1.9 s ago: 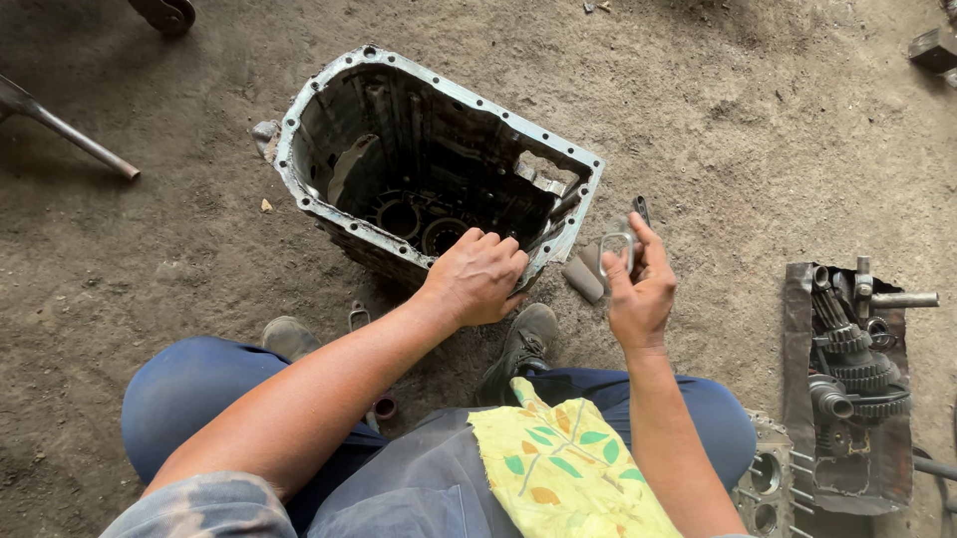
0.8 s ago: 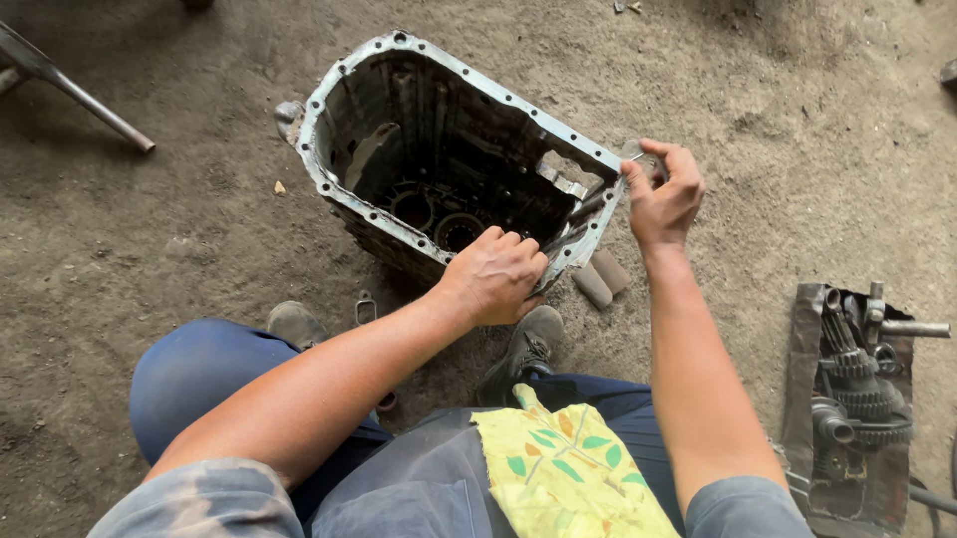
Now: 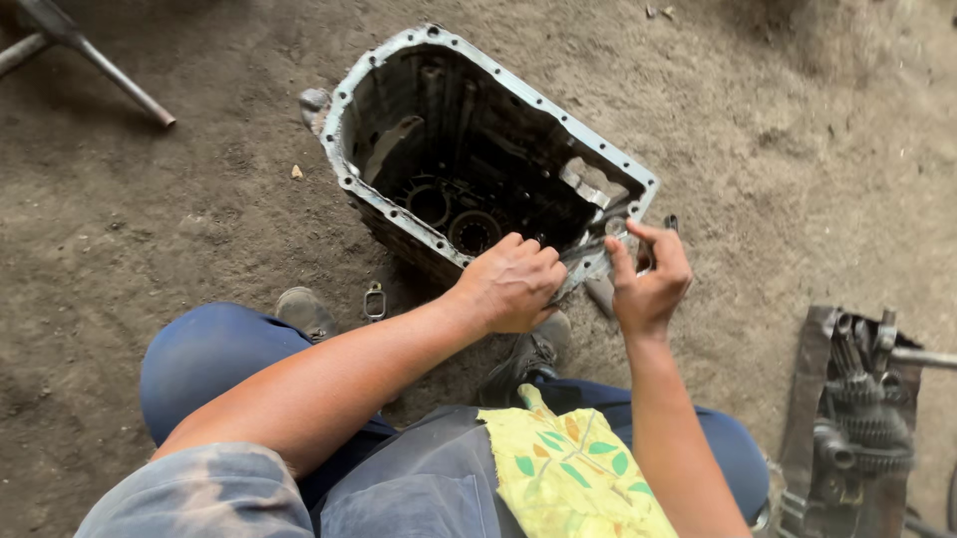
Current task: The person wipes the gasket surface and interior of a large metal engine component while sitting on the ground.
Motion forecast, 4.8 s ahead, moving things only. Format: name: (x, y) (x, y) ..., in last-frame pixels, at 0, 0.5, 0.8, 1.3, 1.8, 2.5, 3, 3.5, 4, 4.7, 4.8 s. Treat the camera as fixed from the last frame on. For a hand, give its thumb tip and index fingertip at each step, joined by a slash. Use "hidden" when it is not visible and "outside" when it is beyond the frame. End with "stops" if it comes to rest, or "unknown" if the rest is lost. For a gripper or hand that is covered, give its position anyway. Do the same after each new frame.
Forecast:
large metal oil pan housing: (476, 161) (472, 157) (471, 162) (474, 167) (472, 168) (472, 169) (473, 168) (469, 167) (472, 162) (492, 185) (493, 180)
small metal flange plate scraper: (625, 242) (628, 255) (620, 261) (630, 254) (615, 266) (604, 263) (619, 249) (588, 272) (600, 262) (598, 254) (600, 247)
left hand: (550, 313)/(539, 281) (546, 315)/(537, 280) (545, 317)/(537, 280) (543, 319)/(537, 286) (544, 318)/(538, 285) (545, 322)/(535, 290) (539, 320)/(527, 297) (539, 318)/(525, 293) (540, 314)/(527, 291) (453, 283)/(447, 227) (457, 276)/(438, 233)
right hand: (607, 239)/(630, 229) (608, 240)/(626, 232) (597, 255)/(617, 243) (609, 241)/(631, 235) (595, 252)/(615, 249) (582, 250)/(605, 245) (601, 238)/(619, 237) (567, 260)/(589, 253) (583, 250)/(603, 246) (590, 248)/(604, 237) (590, 242)/(606, 231)

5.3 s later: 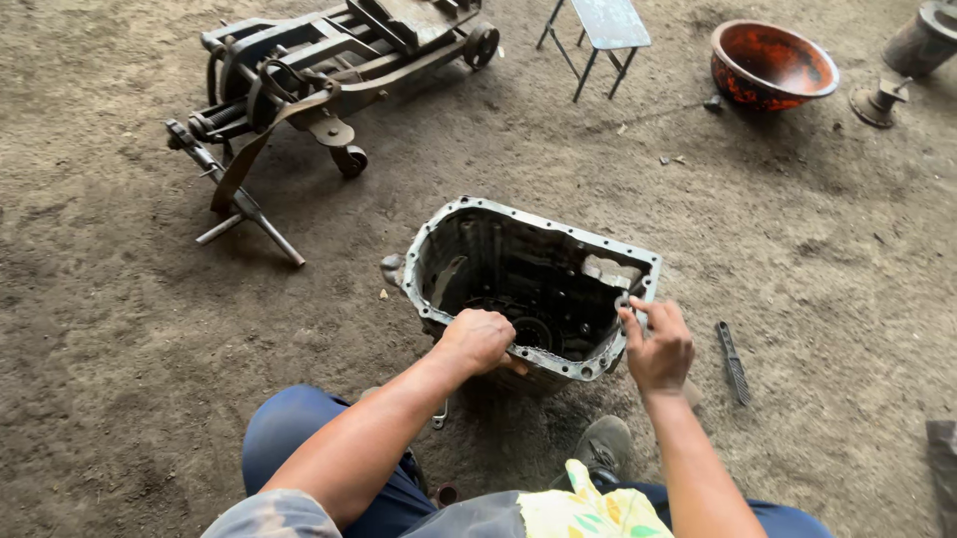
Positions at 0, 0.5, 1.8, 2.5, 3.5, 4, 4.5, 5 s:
large metal oil pan housing: (526, 291) (521, 283) (514, 277) stops
small metal flange plate scraper: (631, 314) (633, 320) (626, 318) (619, 336) (603, 341) (619, 313) (629, 313) (614, 332)
left hand: (517, 372)/(495, 349) (525, 374)/(507, 338) stops
right hand: (621, 310)/(633, 301) (619, 321)/(631, 303) (606, 320)/(621, 307) (600, 338)/(617, 326) (594, 332)/(609, 320) (607, 313)/(621, 302) (612, 310)/(625, 301) (604, 325)/(619, 316)

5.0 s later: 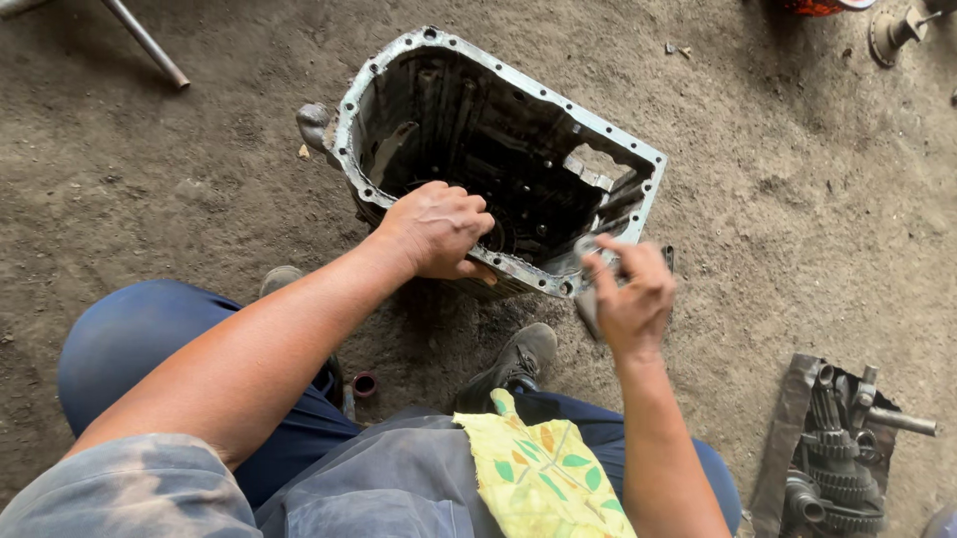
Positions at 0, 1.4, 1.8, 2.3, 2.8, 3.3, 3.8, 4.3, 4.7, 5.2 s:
large metal oil pan housing: (490, 164) (493, 160) (493, 160) (492, 158) (494, 154) (490, 154) (492, 154) (495, 155) (492, 155) (473, 189)
small metal flange plate scraper: (598, 257) (626, 276) (625, 280) (607, 293) (597, 258) (620, 259) (627, 259) (622, 225) (621, 230) (605, 220)
left hand: (488, 286)/(467, 234) (491, 282)/(465, 228) (490, 282)/(466, 228) (483, 271)/(471, 223) (489, 276)/(470, 222) (489, 272)/(472, 219) (493, 276)/(471, 219) (500, 273)/(479, 218) (503, 278)/(484, 226) (572, 254)/(555, 236)
right hand: (590, 248)/(608, 239) (613, 267)/(620, 257) (608, 268)/(614, 254) (589, 286)/(592, 272) (590, 256)/(605, 241) (600, 251)/(619, 241) (606, 254)/(626, 240) (613, 227)/(627, 213) (619, 225)/(632, 209) (617, 220)/(624, 203)

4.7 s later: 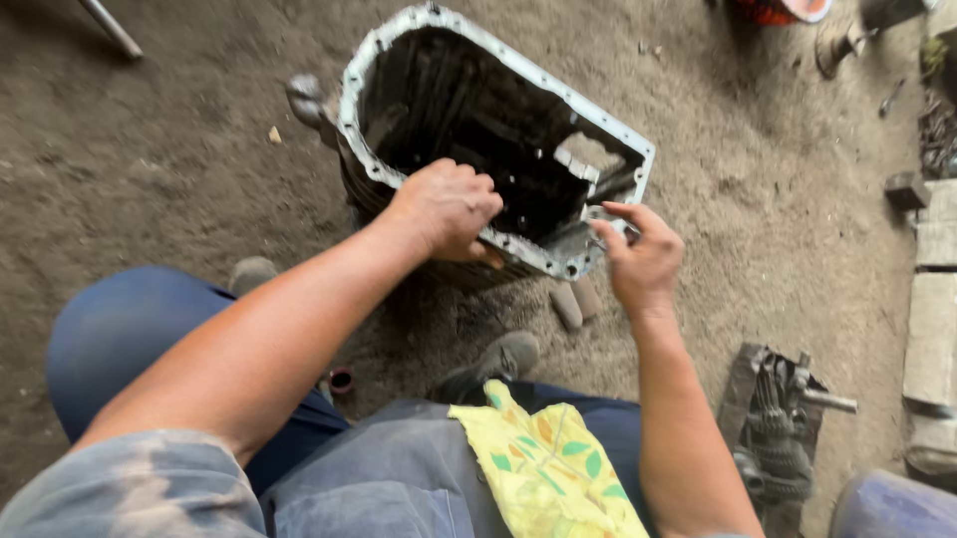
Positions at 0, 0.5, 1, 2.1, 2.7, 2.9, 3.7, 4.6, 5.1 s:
large metal oil pan housing: (486, 146) (466, 180) (474, 145) (467, 104) (458, 113) stops
small metal flange plate scraper: (607, 226) (594, 215) (588, 193) (590, 184) (597, 207) (579, 209) (585, 205) (582, 204) (599, 203)
left hand: (494, 270)/(475, 218) (562, 247)/(544, 230) (583, 226)/(569, 218) (475, 240)/(456, 178) (475, 241)/(444, 188) (477, 239)/(447, 183) (480, 242)/(449, 187) (479, 247)/(444, 191) (476, 245)/(443, 193)
right hand: (606, 221)/(619, 206) (605, 215)/(612, 199) (606, 185)/(607, 171) (591, 187)/(598, 176) (598, 199)/(604, 192) (574, 202)/(582, 192) (573, 191)/(589, 190) (572, 196)/(587, 194) (591, 195)/(603, 192)

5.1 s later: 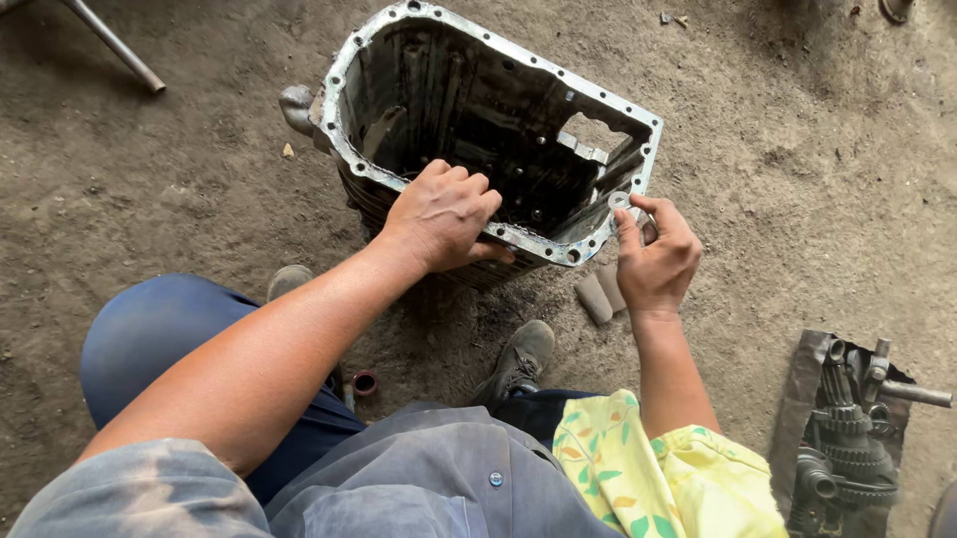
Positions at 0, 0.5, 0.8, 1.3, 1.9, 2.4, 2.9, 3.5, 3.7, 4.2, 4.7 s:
large metal oil pan housing: (484, 140) (484, 139) (488, 139) (482, 136) (483, 139) (481, 134) (483, 135) (497, 130) (505, 158) (510, 161) (510, 165)
small metal flange plate scraper: (628, 215) (617, 216) (603, 237) (621, 236) (617, 238) (606, 229) (607, 232) (606, 231) (613, 238) (603, 242) (589, 249)
right hand: (619, 207)/(632, 203) (606, 217)/(622, 203) (589, 233)/(604, 220) (606, 231)/(623, 219) (605, 223)/(617, 216) (595, 227)/(608, 214) (594, 221)/(606, 215) (592, 228)/(610, 210) (607, 236)/(622, 220) (599, 240)/(609, 229) (584, 247)/(591, 236)

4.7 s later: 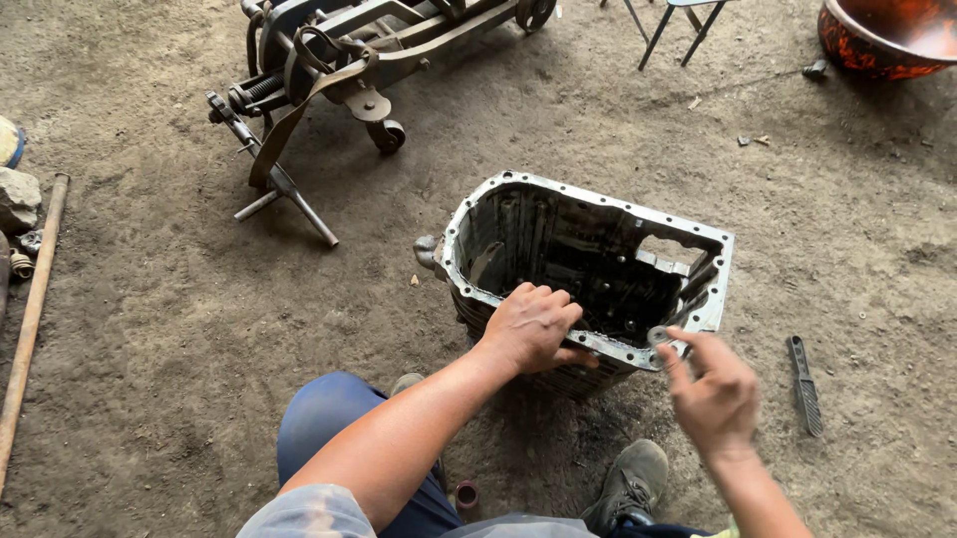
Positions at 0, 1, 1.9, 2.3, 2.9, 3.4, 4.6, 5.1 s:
large metal oil pan housing: (583, 281) (573, 276) (557, 262) stops
small metal flange plate scraper: (670, 347) (661, 339) (655, 327) (662, 317) (670, 321) (663, 319) (665, 322) (670, 329)
right hand: (663, 345)/(672, 335) (654, 342)/(665, 332) (652, 322)/(663, 315) (653, 314)/(666, 309) (657, 315)/(669, 311) (656, 315)/(666, 309) (653, 318)/(668, 311) (658, 325)/(671, 311)

